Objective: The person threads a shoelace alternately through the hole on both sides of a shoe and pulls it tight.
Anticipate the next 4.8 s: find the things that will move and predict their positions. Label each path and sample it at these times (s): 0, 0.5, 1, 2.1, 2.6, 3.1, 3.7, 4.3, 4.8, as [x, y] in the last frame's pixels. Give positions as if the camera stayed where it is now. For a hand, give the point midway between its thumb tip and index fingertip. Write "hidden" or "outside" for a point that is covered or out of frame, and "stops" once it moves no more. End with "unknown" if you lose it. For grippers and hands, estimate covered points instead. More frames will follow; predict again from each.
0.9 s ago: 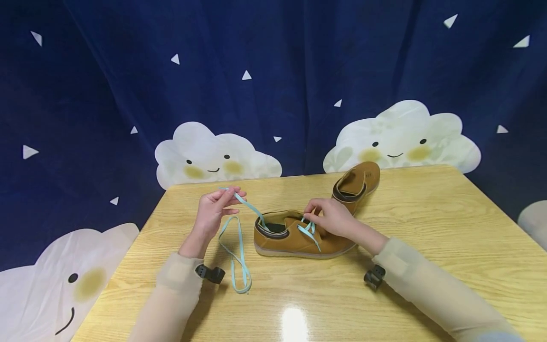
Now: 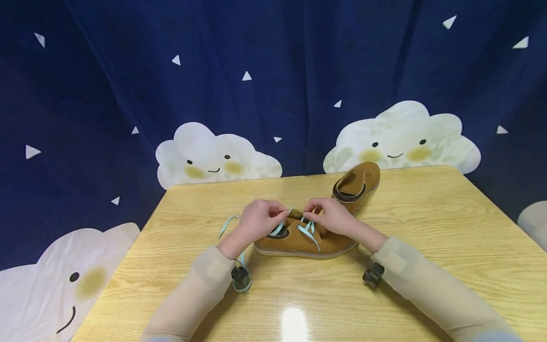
light blue shoelace: [281, 225] [301, 226] [305, 226] [305, 223] [308, 220] [311, 217] stops
right hand: [307, 215] [307, 215] [306, 214] [307, 211] [323, 209] [350, 210] [369, 222] [390, 223] [405, 226]

